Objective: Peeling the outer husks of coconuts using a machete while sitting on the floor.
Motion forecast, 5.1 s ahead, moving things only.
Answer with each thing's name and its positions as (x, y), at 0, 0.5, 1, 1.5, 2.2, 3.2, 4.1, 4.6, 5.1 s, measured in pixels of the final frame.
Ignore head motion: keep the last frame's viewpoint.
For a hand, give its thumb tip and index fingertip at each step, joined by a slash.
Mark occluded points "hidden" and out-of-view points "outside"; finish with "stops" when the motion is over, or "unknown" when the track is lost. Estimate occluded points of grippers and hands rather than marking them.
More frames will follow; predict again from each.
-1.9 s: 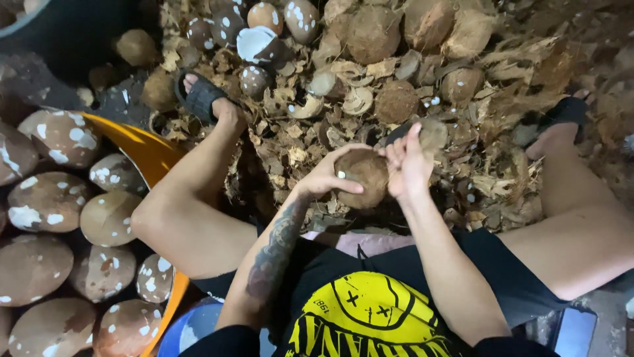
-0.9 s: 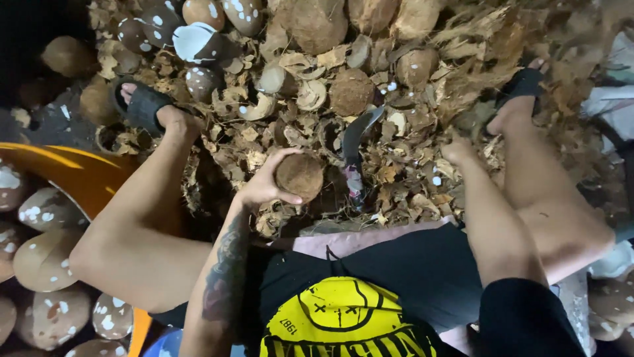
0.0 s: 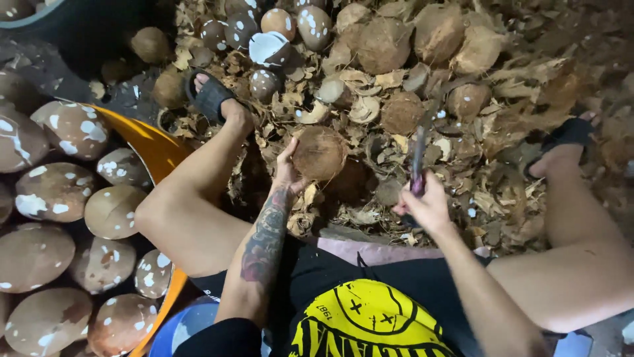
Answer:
brown coconut: (319, 153) (323, 156) (327, 155) (332, 159) (326, 160) (327, 155) (327, 163) (326, 156) (331, 155)
curved machete: (420, 154) (350, 199) (354, 191) (392, 178) (422, 162) (379, 192) (508, 265) (481, 186) (400, 188)
left hand: (291, 137)/(313, 137) (301, 144)/(317, 142) (310, 144)/(320, 139) (307, 145)/(325, 143) (298, 138)/(321, 139) (292, 140)/(317, 139) (301, 144)/(322, 143) (297, 139)/(316, 136) (300, 139)/(322, 140)
right hand: (404, 195)/(410, 187) (358, 237)/(365, 240) (373, 223)/(370, 239) (377, 230)/(381, 227) (382, 224)/(385, 235) (377, 238)/(379, 244) (393, 249)/(402, 245) (391, 233)/(400, 240) (383, 229)/(386, 234)

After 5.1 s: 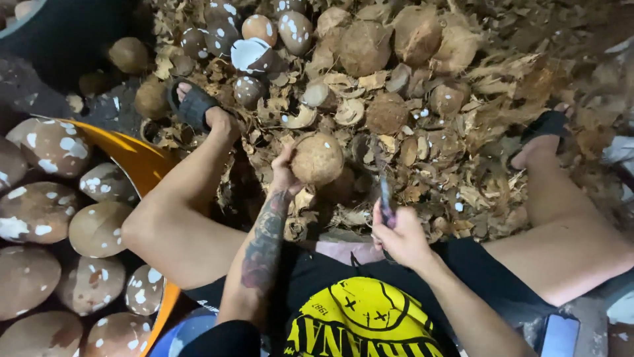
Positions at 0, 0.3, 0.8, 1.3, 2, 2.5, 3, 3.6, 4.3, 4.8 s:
curved machete: (383, 186) (378, 217) (490, 246) (415, 173) (497, 271) (434, 179) (383, 185) (390, 190) (406, 185) (362, 202)
left hand: (285, 145)/(308, 143) (289, 147)/(304, 142) (295, 143)/(312, 143) (298, 146)/(312, 144) (288, 149)/(308, 146) (296, 146)/(319, 144) (292, 140)/(312, 141) (290, 146)/(306, 143) (291, 141)/(308, 140) (296, 140)/(316, 141)
right hand: (372, 227)/(376, 232) (365, 228)/(362, 227) (376, 229)/(380, 231) (375, 226)/(380, 233) (382, 239)/(383, 235) (382, 229)/(386, 238) (377, 231)/(378, 234) (380, 230)/(379, 233) (371, 227)/(379, 240) (368, 239)/(378, 242)

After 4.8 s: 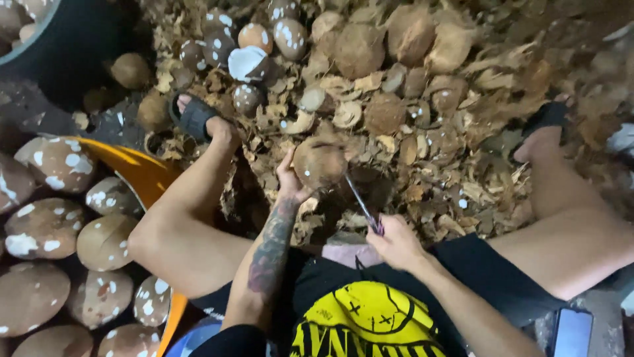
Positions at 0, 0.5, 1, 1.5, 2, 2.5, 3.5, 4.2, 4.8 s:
curved machete: (361, 201) (366, 192) (356, 191) (370, 184) (348, 184) (515, 297) (342, 184) (375, 189) (346, 190)
left hand: (294, 143)/(314, 143) (302, 143)/(317, 146) (308, 144)/(315, 141) (292, 147)/(306, 133) (285, 140)/(302, 141) (295, 147)/(305, 138) (287, 140)/(307, 136) (286, 138)/(309, 139) (293, 144)/(312, 145)
right hand: (368, 238)/(378, 242) (372, 223)/(377, 229) (369, 229)/(376, 233) (363, 231)/(366, 230) (367, 217)/(372, 224) (379, 225)/(379, 226) (336, 226)/(339, 225) (373, 223)/(375, 229) (358, 230)/(365, 236)

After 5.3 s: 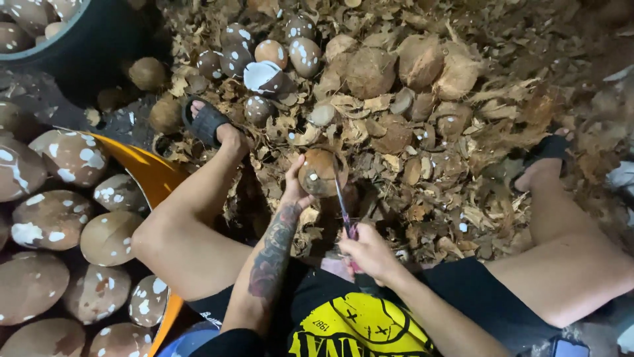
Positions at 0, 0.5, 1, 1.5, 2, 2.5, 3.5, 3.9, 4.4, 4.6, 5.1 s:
brown coconut: (322, 172) (321, 171) (323, 172) (322, 175) (321, 174) (319, 172) (321, 173) (323, 174) (328, 179) (324, 172) (312, 181)
curved machete: (342, 201) (373, 214) (352, 202) (378, 197) (355, 202) (466, 178) (351, 207) (346, 205) (350, 211) (352, 206) (355, 223)
left hand: (302, 153)/(320, 156) (302, 147)/(321, 156) (313, 142)/(325, 157) (297, 156)/(319, 156) (301, 154)/(316, 157) (291, 157)/(314, 148) (298, 159)/(313, 160) (310, 156)/(322, 158) (314, 160)/(321, 153) (306, 159)/(319, 155) (298, 153)/(312, 161)
right hand: (343, 244)/(346, 249) (368, 238)/(369, 244) (366, 237)/(369, 240) (376, 222)/(375, 218) (363, 244)/(363, 246) (389, 244)/(395, 245) (355, 247)/(364, 251) (359, 253)/(362, 251) (347, 258)/(351, 257) (353, 255)/(358, 257) (372, 253)/(376, 257)

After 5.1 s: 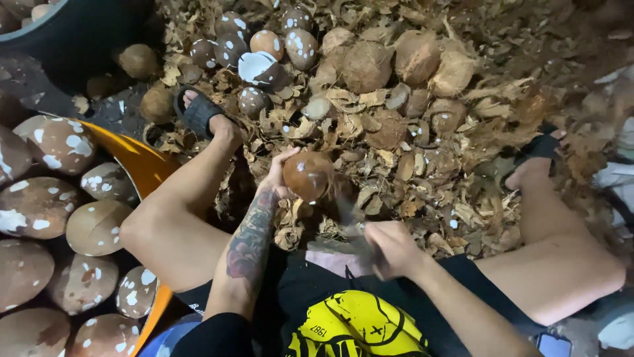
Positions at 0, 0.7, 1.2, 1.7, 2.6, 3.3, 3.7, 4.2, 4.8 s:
brown coconut: (308, 175) (312, 166) (327, 173) (306, 160) (311, 157) (327, 157) (328, 164) (243, 101) outside
curved machete: (351, 218) (343, 191) (358, 199) (362, 189) (380, 181) (426, 163) (429, 174) (412, 166) (412, 166)
left hand: (294, 146)/(308, 155) (308, 161)/(315, 144) (329, 168)/(327, 147) (282, 148)/(297, 146) (280, 136)/(306, 144) (301, 137)/(328, 145) (340, 155)/(333, 151) (307, 91)/(308, 90) (273, 60)/(255, 39)
right hand: (367, 248)/(371, 252) (355, 241)/(360, 238) (348, 231)/(353, 229) (354, 246)/(346, 241) (365, 221)/(367, 224) (404, 191)/(411, 189) (412, 197)/(417, 195) (309, 126)/(328, 87) (359, 71)/(340, 34)

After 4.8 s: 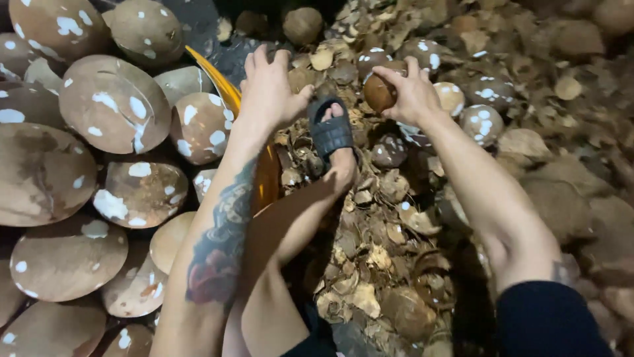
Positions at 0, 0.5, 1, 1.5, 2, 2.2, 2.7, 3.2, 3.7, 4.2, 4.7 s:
brown coconut: (386, 89) (447, 92) (474, 128) stops
curved machete: (457, 252) (457, 252) (457, 252) (457, 252) (509, 213) (489, 203) (473, 200) (505, 194) (466, 187) (467, 236) (457, 224)
curved coconut shell fragment: hidden hidden hidden hidden hidden hidden hidden (499, 213) (499, 213) (499, 213) (505, 250)
left hand: (305, 90)/(282, 56) (369, 121)/(353, 90) (374, 133)/(356, 105) (368, 131)/(361, 100) (390, 159)/(389, 133) (392, 169)/(390, 145) (383, 171)/(379, 151) (372, 207)/(372, 183) (355, 216)/(357, 197) (352, 189)/(354, 172) (347, 172)/(348, 159)
right hand: (386, 113)/(376, 68) (429, 124)/(414, 97) (440, 145)/(440, 113) (504, 210)/(503, 195) (457, 219)/(465, 224) (439, 211)/(450, 214) (426, 210)/(439, 211) (451, 192)/(457, 189) (428, 195)/(422, 199) (443, 252)/(441, 256) (438, 246)/(437, 247)

